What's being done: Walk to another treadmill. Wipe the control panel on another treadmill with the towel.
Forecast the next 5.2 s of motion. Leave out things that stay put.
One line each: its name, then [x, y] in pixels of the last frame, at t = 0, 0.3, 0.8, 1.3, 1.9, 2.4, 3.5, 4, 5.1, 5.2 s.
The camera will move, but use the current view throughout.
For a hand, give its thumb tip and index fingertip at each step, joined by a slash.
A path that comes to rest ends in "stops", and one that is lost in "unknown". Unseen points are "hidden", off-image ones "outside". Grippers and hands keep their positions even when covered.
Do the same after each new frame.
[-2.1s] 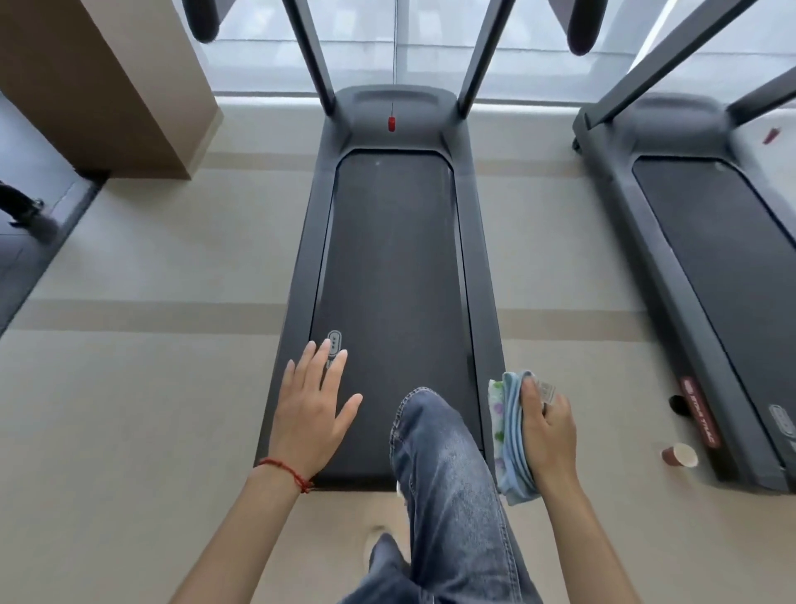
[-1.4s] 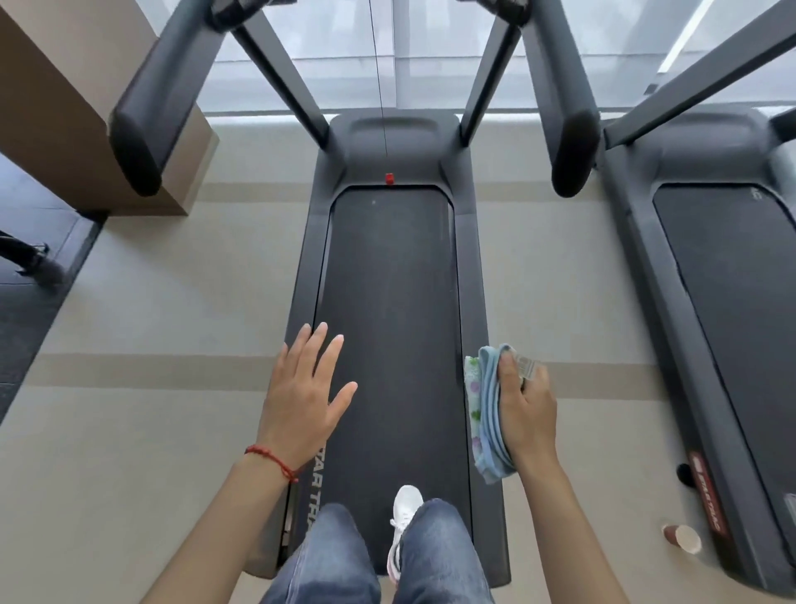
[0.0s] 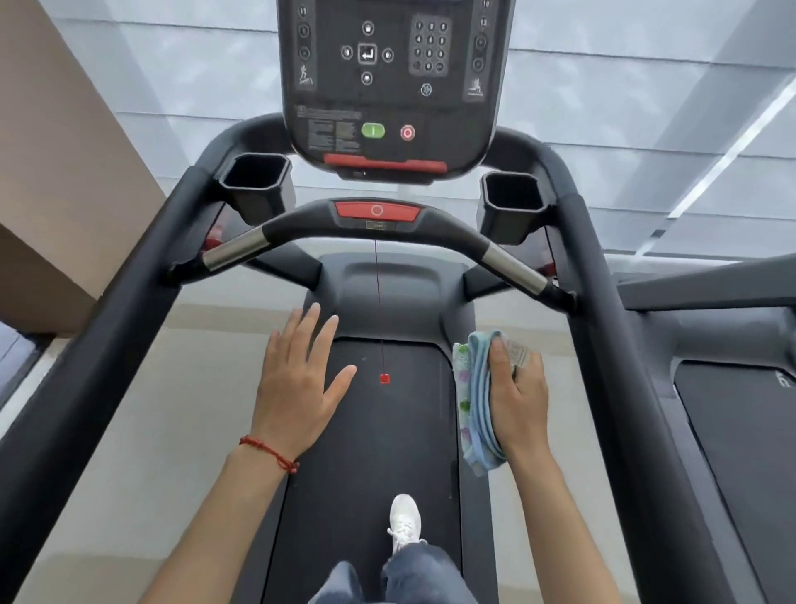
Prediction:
light blue polka-dot towel: [479, 401] [477, 268] [415, 104] outside outside outside outside outside outside outside
left hand: [350, 360]/[331, 320] [355, 252]/[333, 223] [325, 121]/[309, 101] [317, 67]/[307, 46] [316, 60]/[306, 50] [316, 63]/[306, 53] [312, 60]/[302, 46] [312, 55]/[301, 40] [319, 67]/[306, 37] [320, 68]/[307, 38]
right hand: [495, 336]/[494, 356] [487, 213]/[483, 223] [430, 57]/[421, 61] outside outside outside outside outside outside outside

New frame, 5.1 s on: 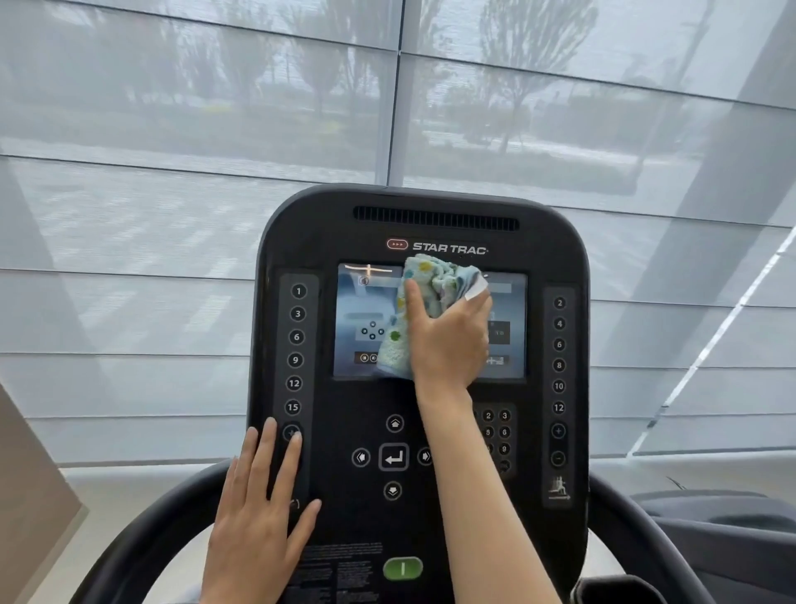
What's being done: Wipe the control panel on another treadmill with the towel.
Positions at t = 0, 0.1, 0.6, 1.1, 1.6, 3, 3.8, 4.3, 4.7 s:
light blue polka-dot towel: [425, 311] [418, 316] [439, 338] [365, 356] [300, 262] [418, 448] [412, 500] [456, 527] [557, 500]
left hand: [316, 487]/[293, 429] [317, 487]/[294, 429] [319, 484]/[293, 429] [309, 485]/[287, 428] [280, 524]/[258, 472] [311, 499]/[290, 447] [313, 534]/[289, 480] [335, 568]/[314, 507] [365, 547]/[348, 487]
right hand: [411, 277]/[473, 276] [399, 285]/[458, 279] [422, 307]/[479, 306] [348, 323]/[393, 313] [284, 230]/[331, 220] [418, 420]/[454, 409] [419, 473]/[445, 454] [456, 493]/[484, 486] [558, 472]/[597, 473]

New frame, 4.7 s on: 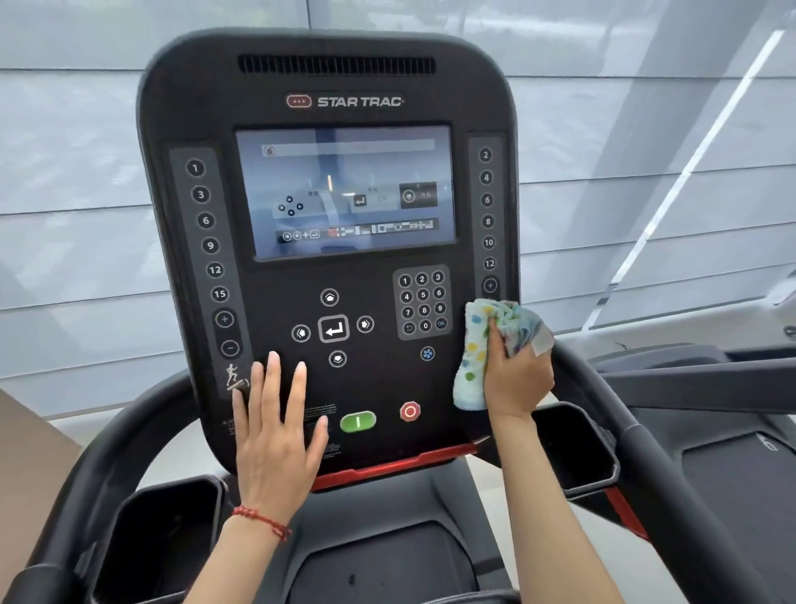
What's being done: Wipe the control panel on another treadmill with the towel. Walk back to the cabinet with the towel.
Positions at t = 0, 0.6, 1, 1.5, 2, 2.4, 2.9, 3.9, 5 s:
light blue polka-dot towel: [493, 349] [497, 142] [491, 313] [411, 368] [239, 397] [171, 431] [382, 536] hidden hidden
left hand: [319, 410]/[295, 364] [326, 404]/[300, 363] [323, 405]/[299, 363] [276, 433]/[247, 389] [191, 466]/[156, 413] [159, 488]/[136, 437] [274, 516]/[258, 447] outside unknown
right hand: [492, 324]/[528, 321] [495, 110]/[534, 109] [485, 293]/[519, 285] [413, 343]/[439, 341] [233, 370]/[267, 356] [161, 409]/[200, 379] [397, 492]/[407, 484] unknown

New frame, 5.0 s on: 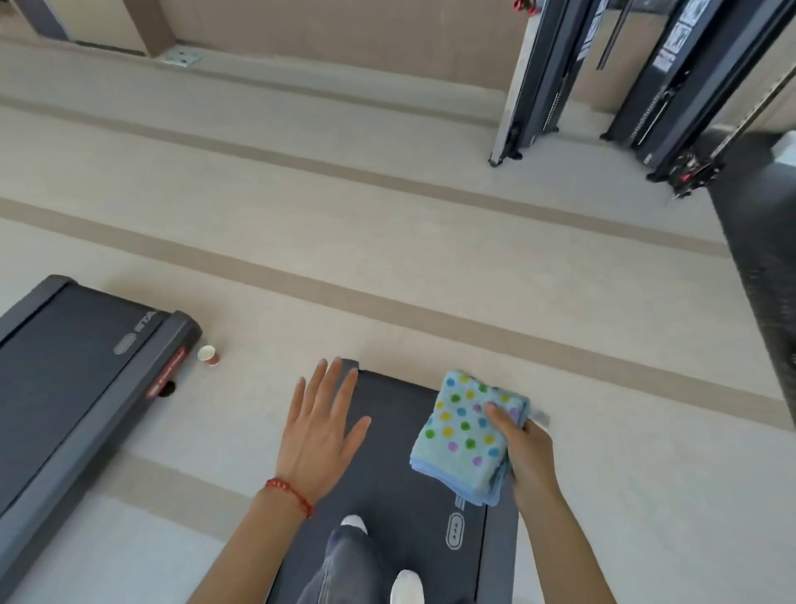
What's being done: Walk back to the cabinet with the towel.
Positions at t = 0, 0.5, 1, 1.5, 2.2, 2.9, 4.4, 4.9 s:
light blue polka-dot towel: [468, 437] [443, 284] [463, 192] [441, 156] [378, 89] [268, 54] [92, 19] [46, 8]
left hand: [365, 410]/[350, 371] [373, 257]/[364, 236] [402, 170]/[393, 162] [394, 132]/[386, 128] [340, 84]/[331, 86] [240, 52]/[229, 57] [64, 17]/[54, 24] [15, 5]/[6, 12]
right hand: [480, 406]/[485, 408] [452, 264]/[456, 268] [471, 177]/[473, 179] [446, 143]/[448, 145] [380, 78]/[381, 82] [262, 46]/[263, 48] [85, 12]/[88, 14] outside/[41, 4]

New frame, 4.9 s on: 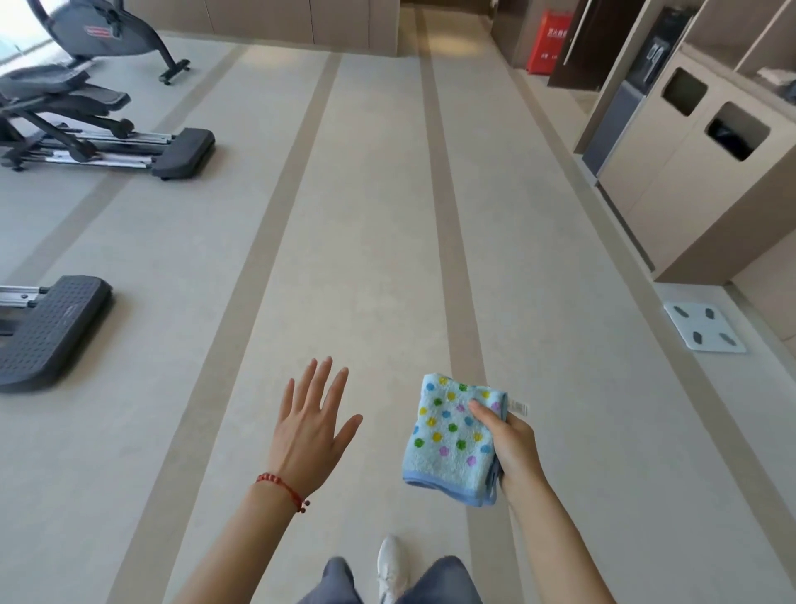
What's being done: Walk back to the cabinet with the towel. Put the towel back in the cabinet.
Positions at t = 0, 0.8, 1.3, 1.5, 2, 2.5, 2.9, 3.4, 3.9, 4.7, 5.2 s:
light blue polka-dot towel: [454, 438] [413, 177] [416, 112] [412, 96] [413, 66] [450, 56] [487, 60] [522, 59] [585, 63] [672, 60] [715, 54]
left hand: [359, 405]/[342, 373] [363, 153]/[354, 152] [378, 92]/[370, 96] [377, 78]/[370, 81] [388, 47]/[384, 49] [433, 37]/[432, 41] [481, 39]/[486, 42] [524, 38]/[532, 42] [582, 48]/[588, 51] [670, 45]/[676, 47] [705, 43]/[707, 47]
right hand: [465, 403]/[466, 403] [419, 161]/[420, 165] [420, 101]/[421, 103] [417, 86]/[418, 88] [418, 57]/[419, 62] [458, 50]/[458, 53] [497, 56]/[498, 58] [532, 55]/[532, 58] [596, 59]/[596, 63] [684, 56]/[684, 59] [727, 48]/[727, 51]

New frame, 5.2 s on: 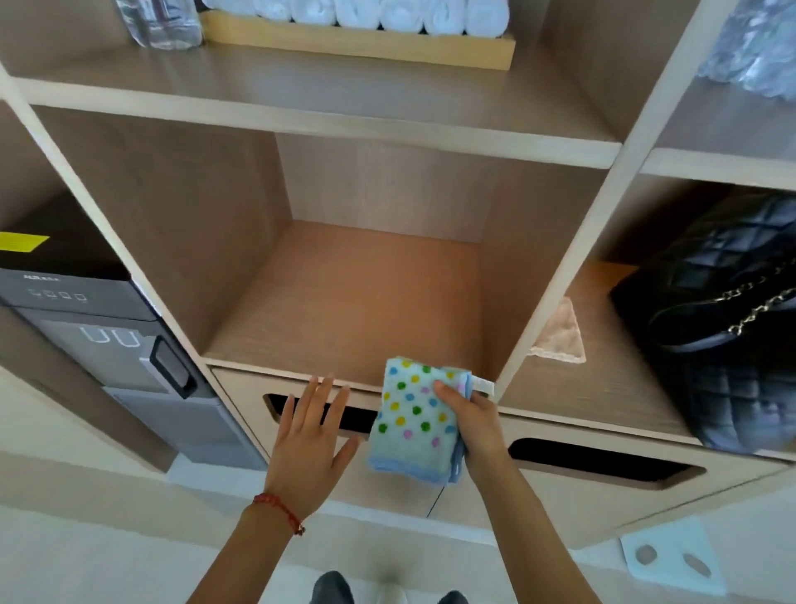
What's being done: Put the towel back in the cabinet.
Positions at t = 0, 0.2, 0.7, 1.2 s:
light blue polka-dot towel: [419, 420] [413, 377] [414, 344] [417, 346]
left hand: [357, 419]/[344, 387] [361, 387]/[345, 361] [359, 338]/[347, 326] [361, 341]/[349, 332]
right hand: [431, 387]/[434, 387] [424, 346]/[429, 348] [422, 316]/[426, 322] [428, 315]/[445, 326]

